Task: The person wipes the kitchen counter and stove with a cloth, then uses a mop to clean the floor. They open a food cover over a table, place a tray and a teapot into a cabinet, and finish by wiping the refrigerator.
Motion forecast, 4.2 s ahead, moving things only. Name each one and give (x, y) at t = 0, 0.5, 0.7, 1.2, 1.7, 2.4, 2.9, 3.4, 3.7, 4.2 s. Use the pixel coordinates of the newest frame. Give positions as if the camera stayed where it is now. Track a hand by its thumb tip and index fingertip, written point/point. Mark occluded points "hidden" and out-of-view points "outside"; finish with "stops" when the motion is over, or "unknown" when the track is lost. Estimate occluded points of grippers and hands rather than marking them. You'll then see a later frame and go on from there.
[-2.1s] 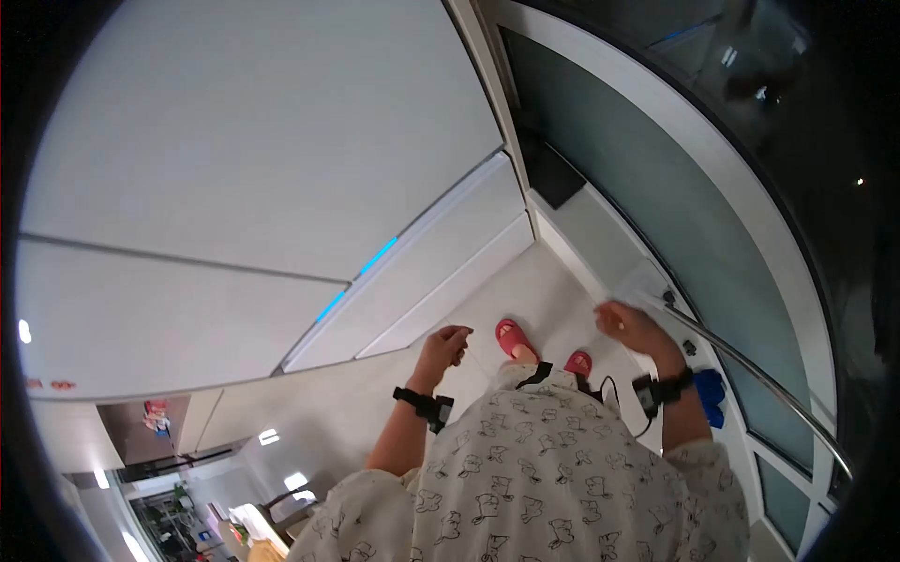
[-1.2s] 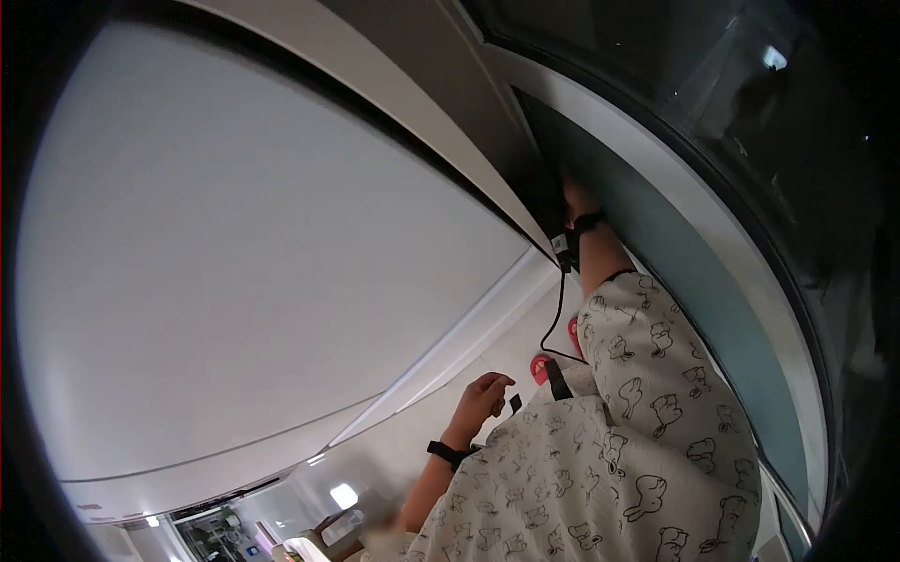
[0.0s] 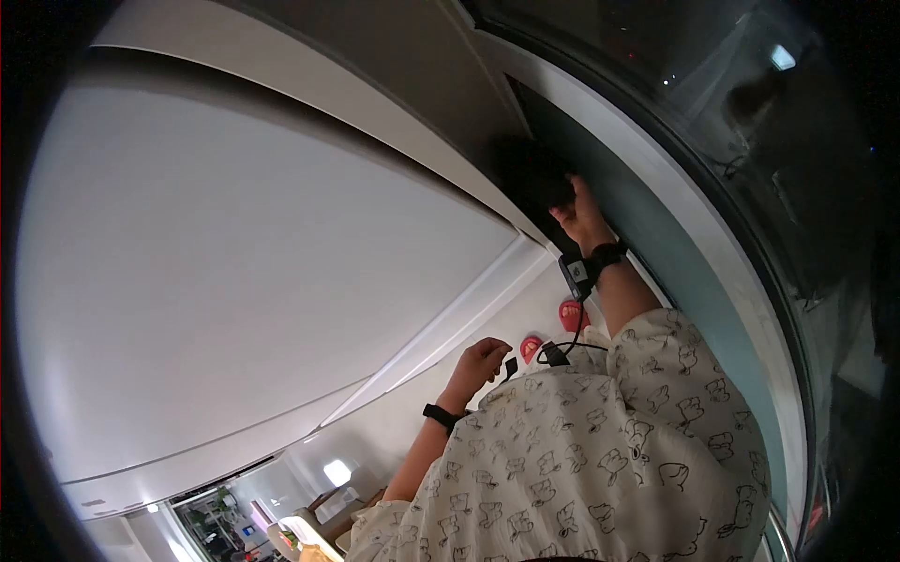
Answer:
round dark teapot stand: (540, 177) (569, 258) (576, 302) (532, 328) (528, 330) (528, 340) (527, 347) (525, 332) (529, 334) (532, 338)
small dark clay teapot: hidden hidden hidden hidden hidden hidden (524, 216) (557, 273) (541, 328) (514, 340)
left hand: (506, 348)/(509, 353) (500, 352)/(504, 358) (507, 349)/(513, 354) (498, 327)/(503, 347) (507, 343)/(508, 350) (511, 352)/(507, 361) (508, 356)/(500, 370) (507, 347)/(506, 357) (516, 344)/(515, 351) (511, 350)/(513, 357)
right hand: (568, 181)/(563, 185) (598, 272)/(588, 258) (595, 315)/(603, 279) (540, 354)/(515, 349) (541, 370)/(516, 362) (556, 335)/(560, 310) (541, 241)/(518, 211) (571, 296)/(564, 256) (548, 346)/(537, 304) (519, 355)/(504, 322)

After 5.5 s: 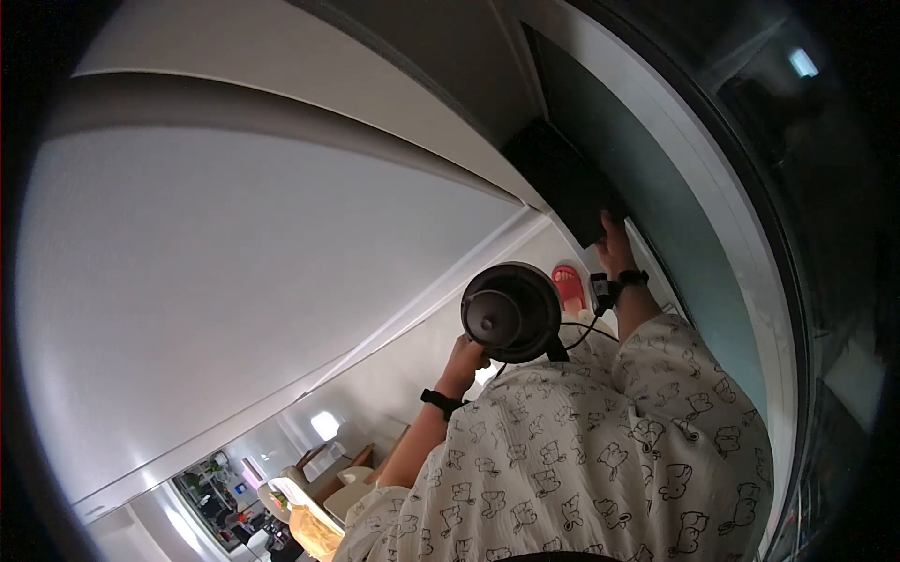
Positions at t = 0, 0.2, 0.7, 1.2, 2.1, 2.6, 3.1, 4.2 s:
round dark teapot stand: (512, 311) (510, 314) (509, 322) (485, 346) (441, 513) (364, 523) (303, 481) (241, 431)
small dark clay teapot: (494, 316) (489, 320) (488, 325) (470, 350) (439, 520) (368, 530) (306, 486) (244, 437)
black rectangular tray: (565, 183) (579, 205) (612, 244) (587, 266) (393, 390) (309, 430) (269, 392) (185, 319)
left hand: (490, 334)/(490, 345) (487, 335)/(489, 346) (485, 338)/(489, 348) (470, 365)/(476, 373) (451, 528)/(469, 531) (379, 539)/(394, 542) (311, 494)/(323, 497) (248, 443)/(253, 444)
right hand: (596, 227)/(603, 212) (603, 257)/(616, 234) (650, 287)/(640, 283) (634, 290)/(628, 283) (388, 402)/(406, 381) (281, 430)/(297, 416) (245, 393)/(262, 384) (171, 326)/(182, 317)

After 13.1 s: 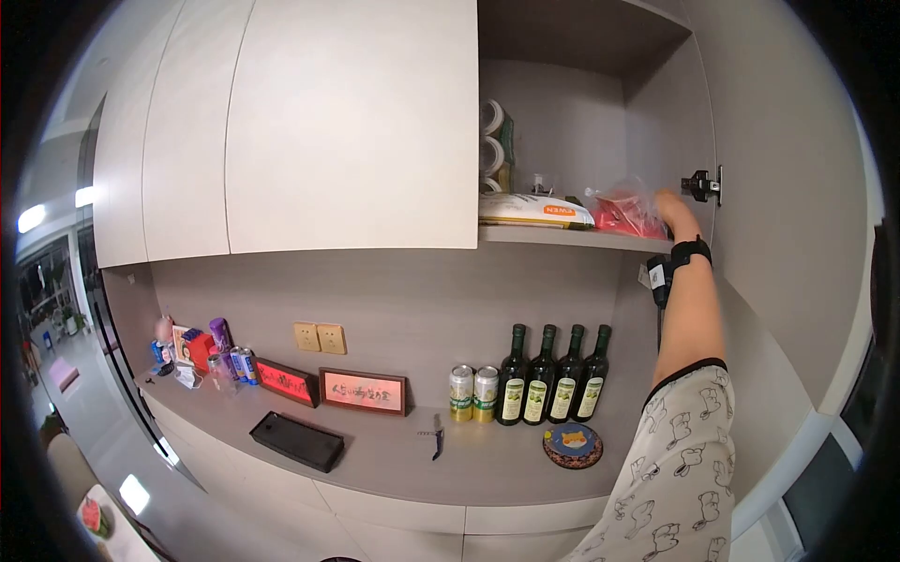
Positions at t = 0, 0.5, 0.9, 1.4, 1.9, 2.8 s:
round dark teapot stand: hidden hidden hidden outside (252, 556) hidden
small dark clay teapot: hidden hidden hidden outside (243, 557) hidden

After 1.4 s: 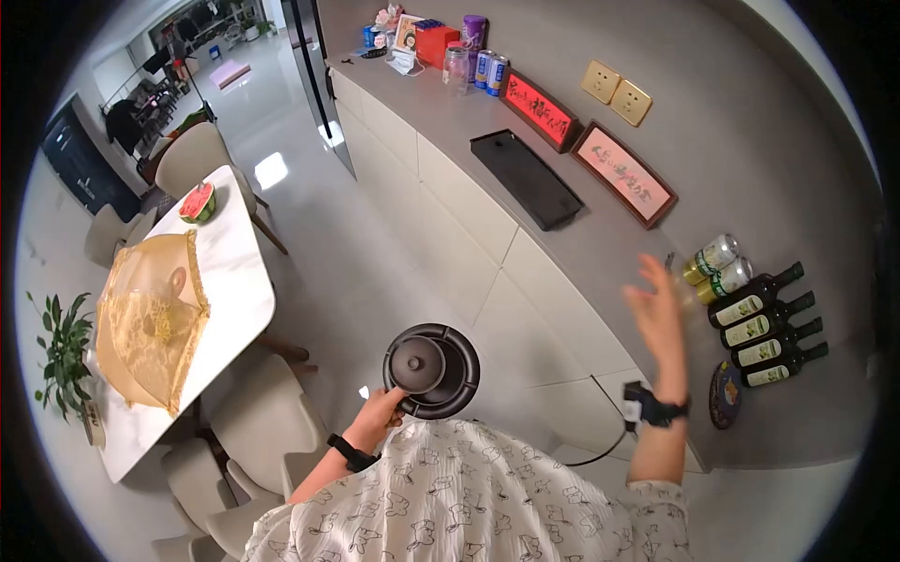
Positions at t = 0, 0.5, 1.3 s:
round dark teapot stand: (432, 371) (388, 284) hidden
small dark clay teapot: (418, 364) (377, 281) hidden
left hand: (406, 388)/(403, 403) (365, 296)/(361, 309) unknown
right hand: (633, 290)/(650, 256) (533, 222)/(556, 181) unknown

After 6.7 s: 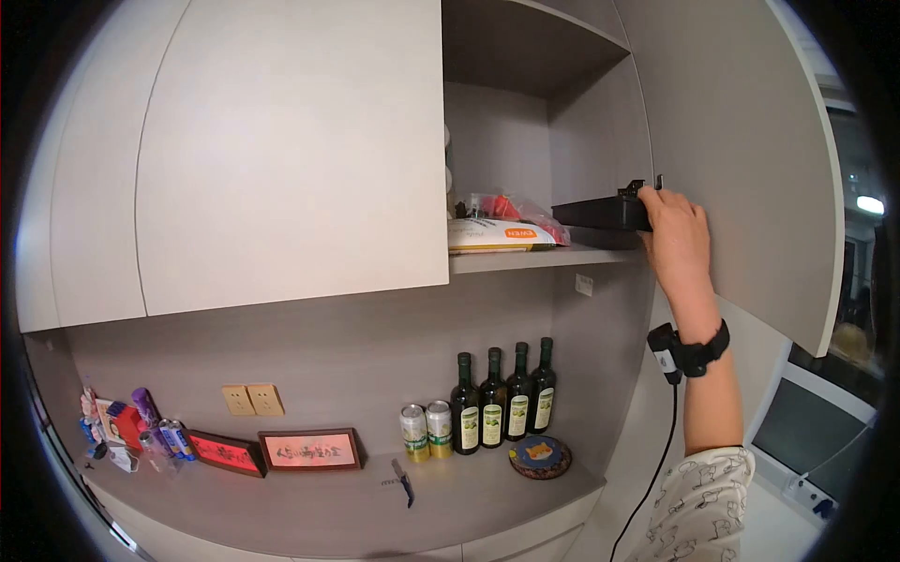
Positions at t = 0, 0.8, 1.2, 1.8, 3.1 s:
round dark teapot stand: hidden hidden outside (396, 533) (579, 437)
small dark clay teapot: hidden hidden outside (384, 521) (594, 369)
black rectangular tray: hidden hidden (592, 229) hidden (563, 227)

